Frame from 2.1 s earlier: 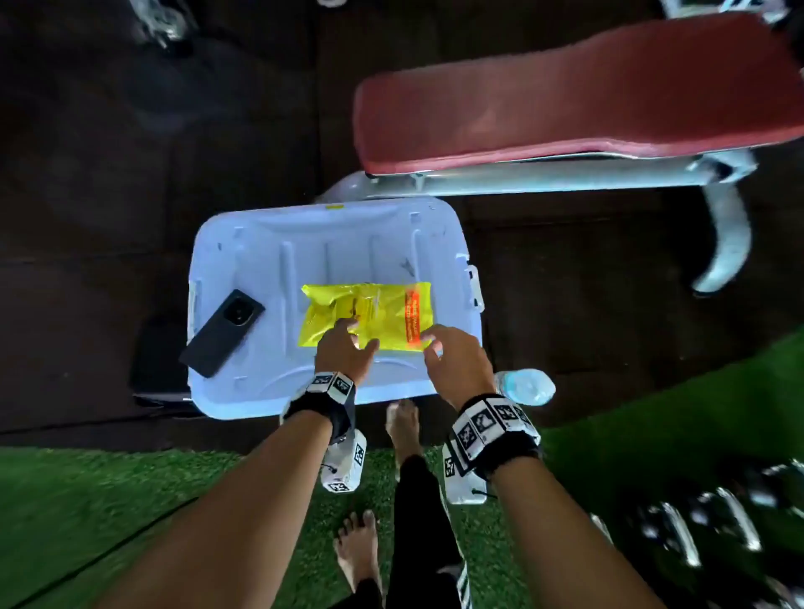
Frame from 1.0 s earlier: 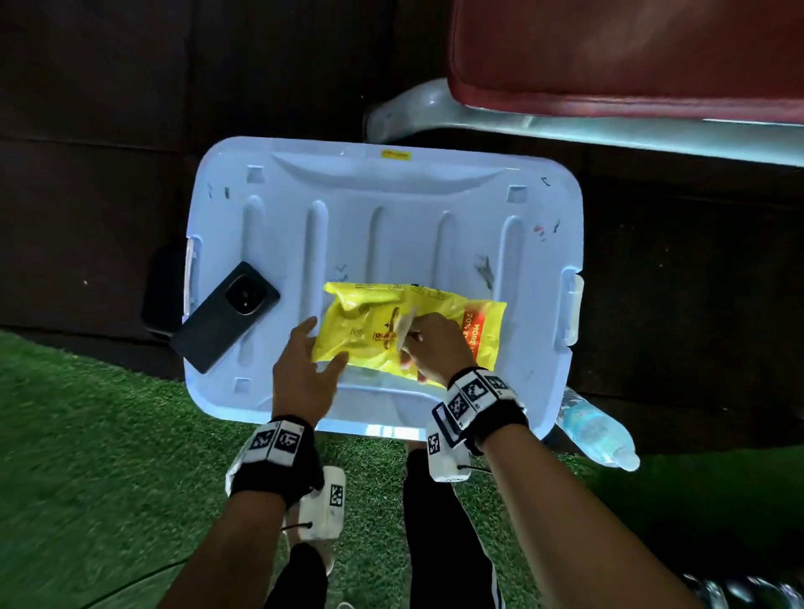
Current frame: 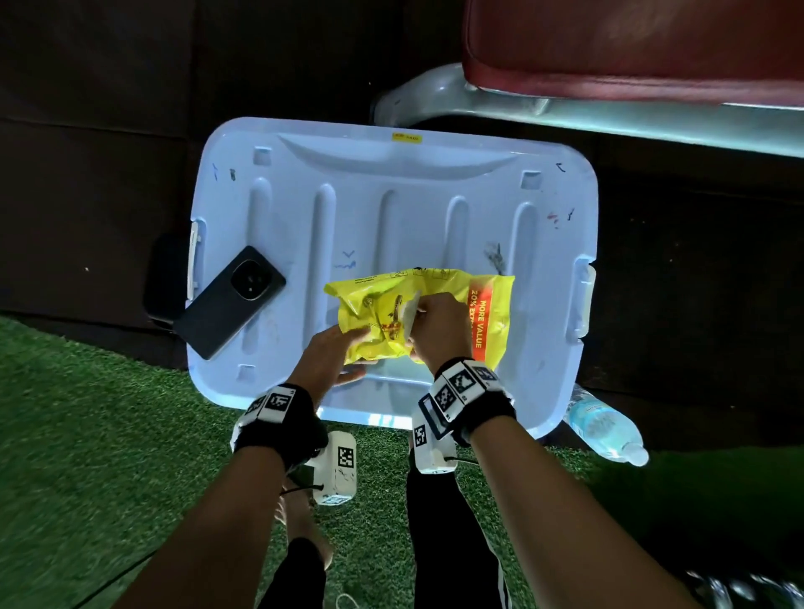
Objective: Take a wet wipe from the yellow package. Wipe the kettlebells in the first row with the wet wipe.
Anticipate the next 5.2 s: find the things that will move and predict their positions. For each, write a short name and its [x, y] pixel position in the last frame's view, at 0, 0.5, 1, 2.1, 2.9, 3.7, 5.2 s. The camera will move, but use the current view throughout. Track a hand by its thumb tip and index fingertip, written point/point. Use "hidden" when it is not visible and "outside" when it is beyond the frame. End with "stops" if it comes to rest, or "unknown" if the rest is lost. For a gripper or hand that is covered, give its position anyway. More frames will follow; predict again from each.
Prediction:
yellow wet wipe package: [421, 314] [419, 319] [403, 313] [408, 305] [489, 446] hidden hidden
white wet wipe: hidden [414, 324] [478, 312] [470, 326] outside outside outside
small black kettlebell with chrome handle: hidden hidden hidden hidden hidden [606, 584] [602, 568]
left hand: [367, 324]/[372, 324] [361, 313]/[367, 313] [348, 303]/[350, 312] [414, 328]/[427, 301] outside [606, 598]/[607, 561] [601, 577]/[608, 550]
right hand: [407, 310]/[400, 332] [425, 329]/[408, 340] [512, 299]/[513, 309] [482, 339]/[475, 322] outside outside outside

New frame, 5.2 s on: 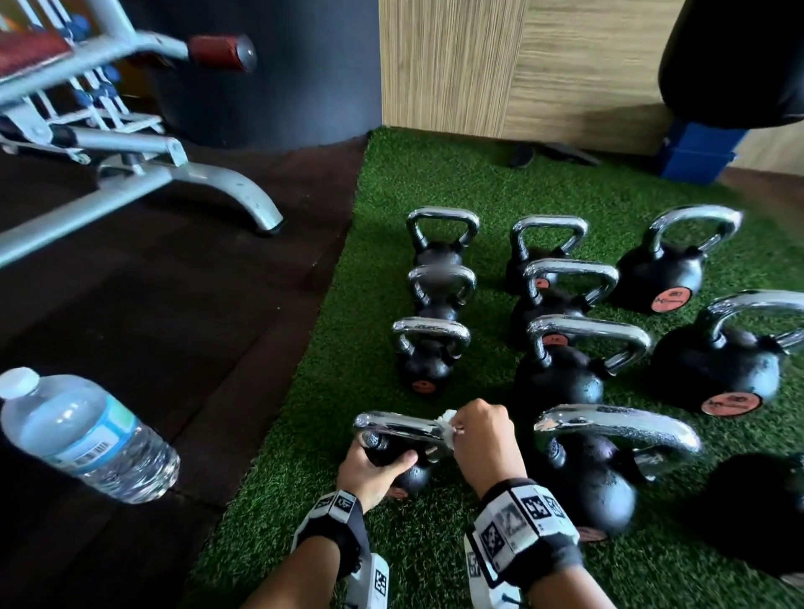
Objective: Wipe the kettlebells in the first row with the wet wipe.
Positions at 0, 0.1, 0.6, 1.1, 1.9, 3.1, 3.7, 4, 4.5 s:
white wet wipe: [446, 427] [452, 431] [443, 461] [416, 448] [406, 421] [359, 444] [391, 411] [389, 399] [393, 398]
left hand: [414, 459]/[389, 442] [413, 459]/[389, 441] [415, 459]/[389, 440] [398, 438]/[404, 450] [397, 427]/[409, 406] [354, 454]/[352, 440] [395, 408]/[392, 401] [391, 391]/[390, 390] [394, 405]/[393, 397]
right hand: [462, 429]/[454, 427] [458, 435]/[455, 425] [444, 464]/[441, 453] [428, 461]/[431, 446] [412, 472]/[433, 450] [413, 472]/[433, 459] [412, 449]/[421, 430] stops

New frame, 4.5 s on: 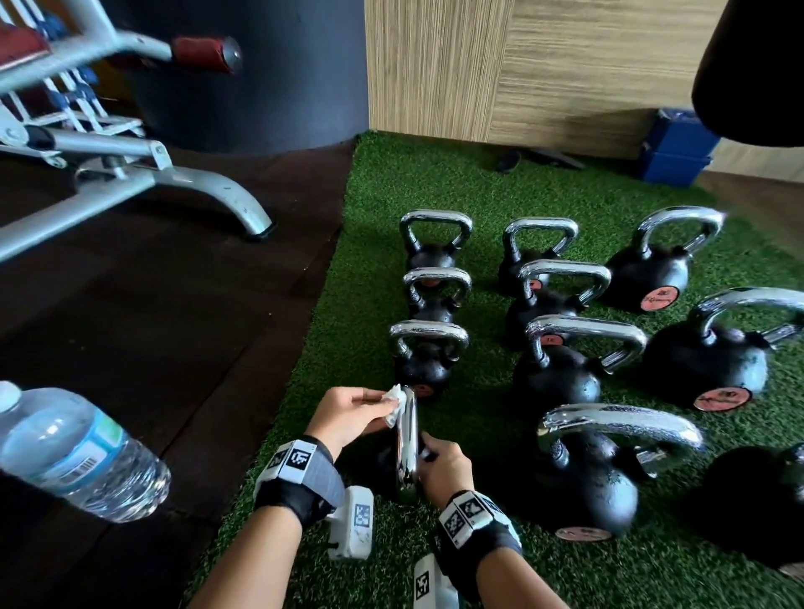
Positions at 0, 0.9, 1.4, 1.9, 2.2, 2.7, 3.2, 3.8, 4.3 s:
white wet wipe: [394, 403] [393, 494] [375, 426] [397, 404] [435, 402] [423, 416] [418, 394] [403, 443] [403, 485]
left hand: [395, 410]/[393, 402] [390, 495]/[398, 484] [373, 431]/[367, 428] [379, 396]/[396, 404] [413, 528]/[396, 415] [415, 504]/[420, 408] [408, 499]/[416, 423] [402, 497]/[405, 446] [415, 499]/[416, 438]
right hand: [410, 456]/[420, 432] [408, 458]/[416, 436] [423, 402]/[412, 390] [399, 409]/[401, 392] [436, 399]/[439, 391] [422, 422]/[420, 414] [414, 401]/[415, 389] [402, 463]/[411, 448] [404, 484]/[411, 476]

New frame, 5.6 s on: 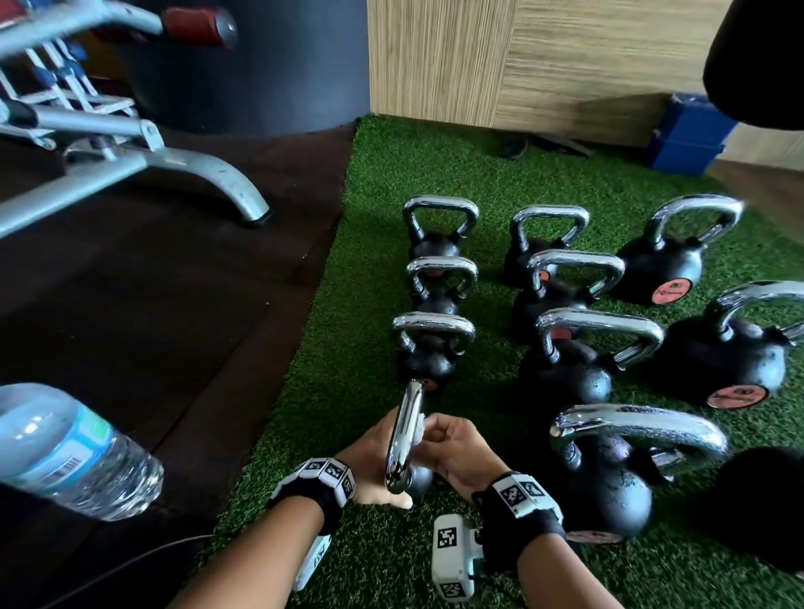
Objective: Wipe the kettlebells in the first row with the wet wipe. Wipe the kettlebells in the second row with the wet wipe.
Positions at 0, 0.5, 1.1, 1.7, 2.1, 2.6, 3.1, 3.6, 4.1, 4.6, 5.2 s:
white wet wipe: [418, 428] [424, 409] [424, 410] [429, 403] [450, 442] [500, 370] [473, 304] [444, 307] [463, 320] [475, 338] [482, 311]
left hand: [411, 507]/[419, 419] [413, 503]/[423, 405] [411, 502]/[428, 408] [404, 501]/[413, 413] [365, 439]/[388, 398] [359, 358]/[385, 333] [378, 360]/[378, 332] [431, 356]/[429, 344] [429, 354]/[430, 336] [428, 356]/[430, 337] [392, 321]/[406, 298]
right hand: [408, 454]/[413, 438] [405, 427]/[421, 413] [419, 418]/[420, 422] [430, 407]/[411, 380] [456, 434]/[455, 427] [501, 367]/[506, 351] [470, 298]/[475, 301] [441, 301]/[447, 316] [474, 320]/[466, 326] [471, 338]/[466, 334] [485, 312]/[480, 304]

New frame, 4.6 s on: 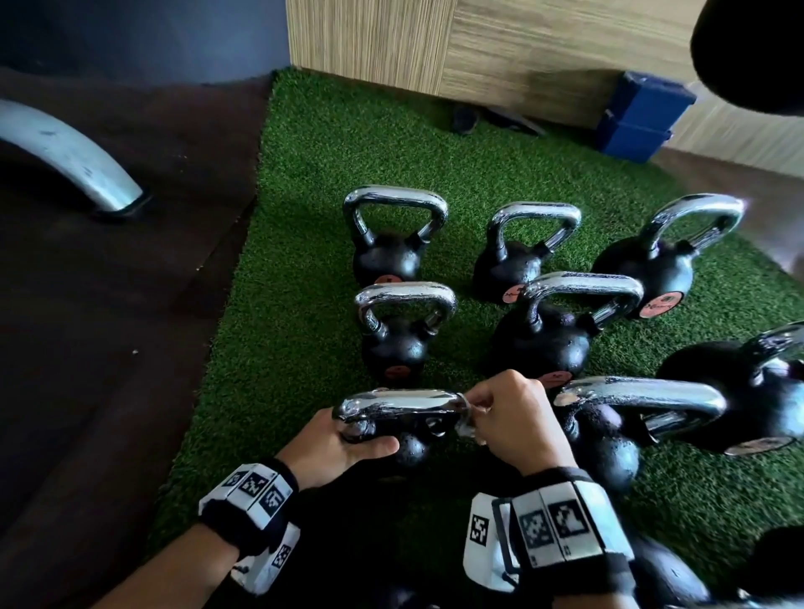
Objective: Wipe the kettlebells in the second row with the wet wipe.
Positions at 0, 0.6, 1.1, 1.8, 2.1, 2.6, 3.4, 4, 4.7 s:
white wet wipe: [467, 417] [480, 381] [417, 348] [414, 410] [398, 412] [335, 415] [365, 387] [388, 375] [399, 375]
left hand: [397, 445]/[395, 403] [338, 391]/[358, 354] [400, 359]/[411, 338] [413, 412]/[416, 403] [391, 417]/[405, 395] [325, 427]/[334, 400] [362, 392]/[368, 376] [395, 382]/[398, 368] [394, 384]/[393, 374]
right hand: [462, 418]/[454, 411] [483, 381]/[478, 372] [426, 355]/[450, 347] [418, 451]/[432, 427] [414, 443]/[429, 420] [414, 442]/[435, 421] [431, 485]/[443, 471] [402, 421]/[412, 389] [405, 422]/[414, 390]

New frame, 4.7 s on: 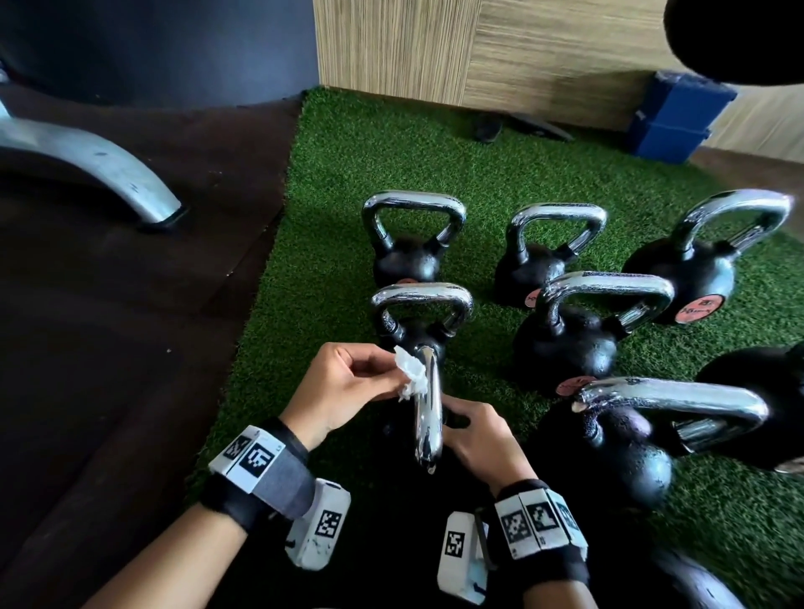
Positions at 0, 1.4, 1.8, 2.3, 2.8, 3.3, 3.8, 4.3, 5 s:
white wet wipe: [411, 373] [406, 371] [447, 360] [443, 387] [438, 363] [414, 394] [392, 450] [398, 457] [410, 423]
left hand: [405, 382]/[404, 372] [408, 363]/[416, 344] [401, 495]/[400, 370] [435, 476]/[439, 372] [423, 474]/[428, 375] [420, 472]/[437, 380] [409, 470]/[420, 420] [406, 479]/[435, 400] [408, 487]/[457, 419]
right hand: [418, 422]/[429, 391] [417, 377]/[423, 339] [454, 358]/[460, 349] [439, 375]/[439, 371] [444, 365]/[440, 348] [406, 406]/[416, 390] [398, 447]/[416, 431] [405, 438]/[401, 429] [403, 423]/[396, 413]

